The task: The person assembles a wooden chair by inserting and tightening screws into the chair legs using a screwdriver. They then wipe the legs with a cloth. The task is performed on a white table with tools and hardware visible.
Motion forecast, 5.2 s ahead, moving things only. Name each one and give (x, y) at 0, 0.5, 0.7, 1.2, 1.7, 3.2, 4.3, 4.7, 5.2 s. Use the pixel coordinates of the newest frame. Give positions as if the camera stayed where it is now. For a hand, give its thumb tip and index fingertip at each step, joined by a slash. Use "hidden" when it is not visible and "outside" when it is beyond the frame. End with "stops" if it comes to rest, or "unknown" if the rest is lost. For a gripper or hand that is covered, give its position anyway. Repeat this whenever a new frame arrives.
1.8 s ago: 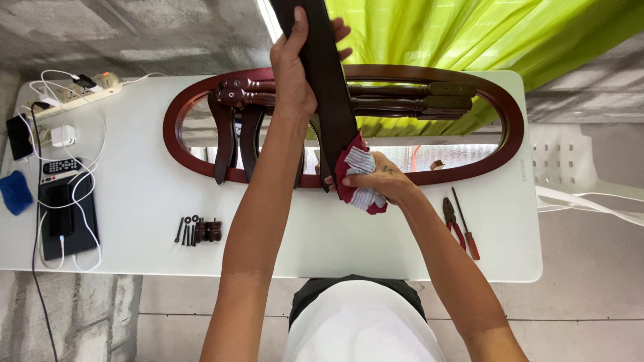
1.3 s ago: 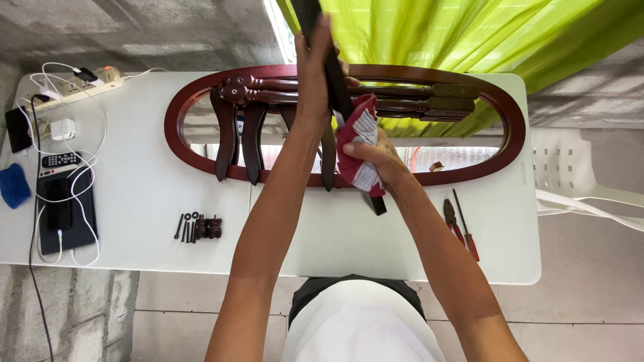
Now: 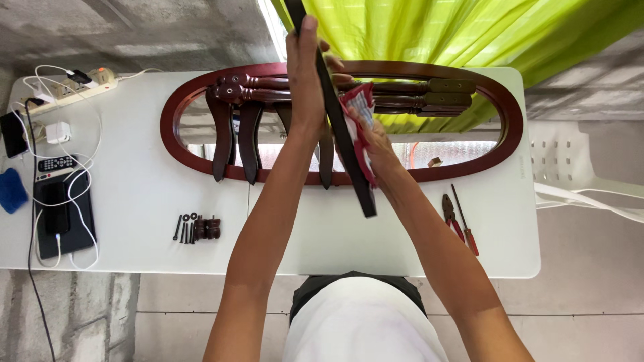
long flat dark wooden slat: (331, 101) (326, 80) (327, 79) (319, 71) (353, 84) (294, 72) (289, 71) (335, 85) (370, 137)
red and striped cloth: (358, 126) (352, 161) (359, 174) (334, 170) (364, 106) (360, 185) (362, 170) (351, 159) (395, 78)
left hand: (320, 38)/(324, 35) (306, 36)/(316, 30) (305, 43)/(308, 35) (299, 62)/(304, 52) (338, 98)/(337, 82) (282, 75)/(296, 75) (282, 75)/(288, 66) (331, 101)/(329, 99) (364, 147)/(364, 149)
right hand: (352, 108)/(340, 126) (339, 164)/(333, 147) (352, 180)/(323, 157) (330, 155)/(330, 145) (358, 81)/(378, 75) (373, 166)/(369, 171) (370, 149)/(364, 161) (359, 130)/(358, 134) (419, 49)/(422, 41)

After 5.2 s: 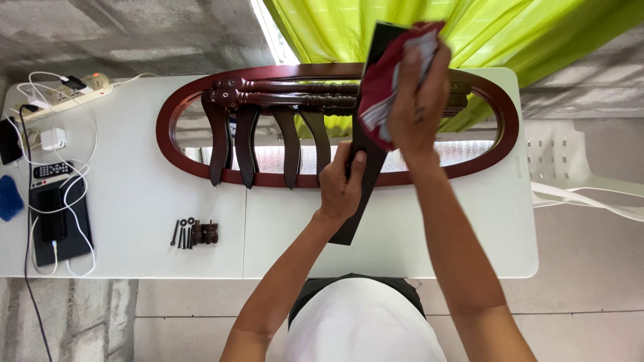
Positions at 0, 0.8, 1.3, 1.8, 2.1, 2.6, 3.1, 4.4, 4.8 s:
long flat dark wooden slat: (367, 141) (374, 157) (371, 165) (366, 154) (360, 145) (349, 102) (319, 86) (300, 102) (306, 98)
red and striped cloth: (390, 82) (414, 97) (412, 101) (404, 106) (386, 97) (342, 159) (340, 198) (348, 205) (337, 202)
left hand: (361, 151)/(361, 153) (386, 198)/(364, 163) (366, 193)/(377, 170) (357, 172)/(367, 165) (356, 148)/(361, 160) (329, 120)/(342, 132) (303, 90)/(322, 113) (285, 95)/(308, 97) (299, 103)/(307, 101)
right hand: (414, 53)/(418, 44) (392, 57)/(403, 62) (423, 59)/(390, 83) (433, 65)/(411, 84) (414, 57)/(403, 86) (351, 129)/(346, 132) (339, 177)/(345, 175) (340, 185)/(342, 191) (336, 176)/(338, 183)

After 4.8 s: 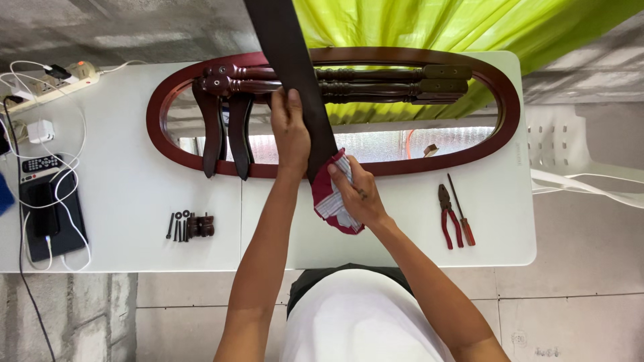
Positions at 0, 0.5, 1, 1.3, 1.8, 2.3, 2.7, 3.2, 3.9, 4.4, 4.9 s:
long flat dark wooden slat: (300, 85) (333, 90) (350, 126) (361, 123) (323, 92) (313, 93) (311, 95) (323, 104) (437, 142) (501, 215) (510, 217)
red and striped cloth: (334, 194) (343, 147) (351, 73) (361, 49) (331, 138) (334, 192) (346, 206) (350, 199) (428, 201) (492, 255) (505, 248)
left hand: (292, 91)/(301, 89) (325, 111)/(335, 103) (339, 125)/(346, 117) (351, 130)/(355, 125) (318, 114)/(318, 98) (305, 98)/(312, 94) (299, 97)/(308, 96) (317, 107)/(324, 104) (432, 161)/(431, 155) (475, 220)/(476, 204) (469, 230)/(475, 213)
right hand: (332, 167)/(334, 174) (349, 108)/(347, 94) (367, 35)/(373, 52) outside/(390, 9) (335, 122)/(343, 103) (332, 181)/(341, 164) (340, 199)/(348, 195) (345, 189)/(355, 181) (414, 204)/(456, 184) (480, 250)/(513, 242) (495, 245)/(518, 240)

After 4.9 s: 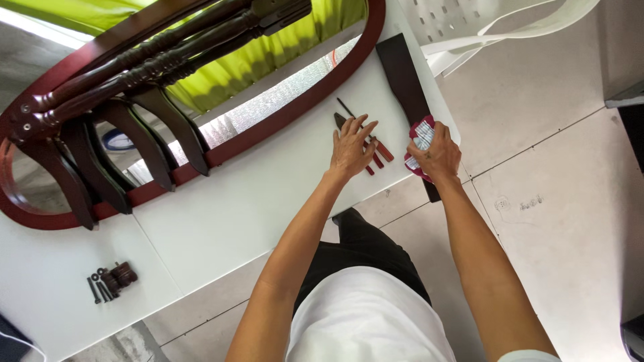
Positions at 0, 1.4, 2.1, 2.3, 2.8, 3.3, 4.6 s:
long flat dark wooden slat: (415, 109) (403, 121) stops
red and striped cloth: (421, 143) (371, 170) (360, 175) (347, 189) (229, 232) (116, 264) (115, 248)
red-handled pliers: (354, 143) (344, 138) (339, 149) (318, 167) (185, 222) (67, 253) (76, 242)
red-handled screwdriver: (370, 135) (352, 124) (345, 139) (319, 156) (187, 205) (75, 237) (86, 223)
left hand: (375, 143)/(376, 122) (344, 146)/(338, 147) (343, 161)/(337, 158) (324, 177)/(318, 174) (208, 225)/(203, 223) (98, 260)/(90, 259) (84, 253)/(85, 249)
right hand: (410, 144)/(431, 128) (360, 149)/(366, 137) (348, 165)/(358, 161) (330, 178)/(337, 172) (205, 226)/(214, 218) (92, 258)/(104, 250) (93, 242)/(103, 228)

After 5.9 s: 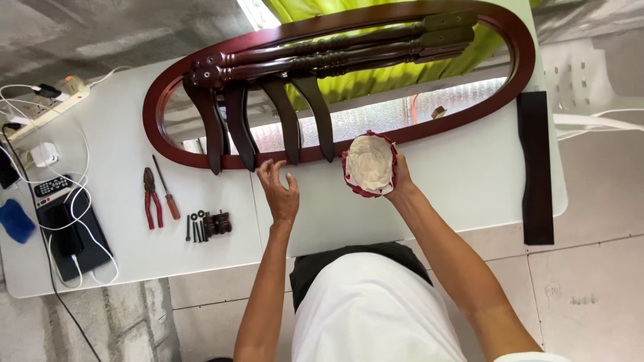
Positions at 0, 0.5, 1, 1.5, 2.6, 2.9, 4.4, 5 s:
red and striped cloth: (369, 165) (360, 163) (351, 160) (358, 151) (362, 151) (363, 151) (356, 81) (355, 76)
curved dark wooden leg: (319, 114) (319, 114) (319, 114) (319, 114) (301, 105) (302, 104) (347, 92) (349, 45)
left hand: (289, 175)/(287, 163) (313, 147)/(303, 141) (329, 138)/(307, 127) (323, 139)/(305, 131) (313, 133)/(291, 120) (314, 132)/(294, 123) (356, 148)/(332, 124) (342, 121)/(331, 89)
right hand: (382, 140)/(361, 140) (374, 144)/(351, 143) (365, 141)/(345, 138) (372, 130)/(351, 131) (374, 129)/(354, 131) (375, 131)/(354, 131) (346, 80)/(349, 78) (347, 82)/(347, 77)

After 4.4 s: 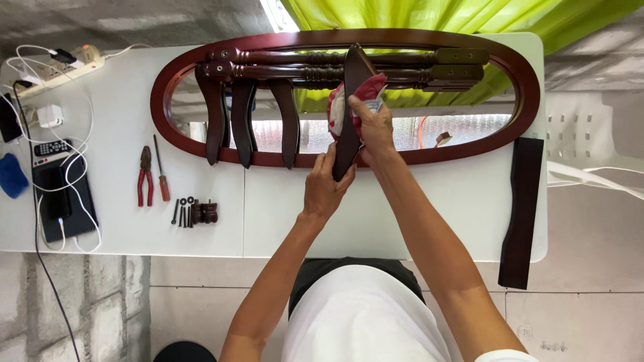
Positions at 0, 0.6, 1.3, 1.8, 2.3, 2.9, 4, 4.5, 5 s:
red and striped cloth: (362, 101) (360, 97) (372, 71) (359, 89) (346, 139) (349, 130) (341, 163) (329, 151) (337, 94)
curved dark wooden leg: (351, 111) (357, 67) (365, 111) (350, 126) (328, 103) (329, 109) (322, 101) (313, 86) (350, 117)
left hand: (354, 165)/(333, 139) (343, 139)/(335, 107) (324, 93)/(318, 83) (322, 45)/(347, 47) (272, 33)/(302, 31) (270, 52)/(303, 44) (278, 48)/(292, 37) (292, 73)/(316, 53) (324, 112)/(344, 88)
right hand: (352, 98)/(356, 97) (351, 102)/(353, 96) (361, 67)/(360, 68) (347, 98)/(346, 80) (337, 145)/(345, 133) (341, 138)/(352, 125) (334, 170)/(344, 152) (317, 177)/(335, 131) (328, 132)/(348, 74)

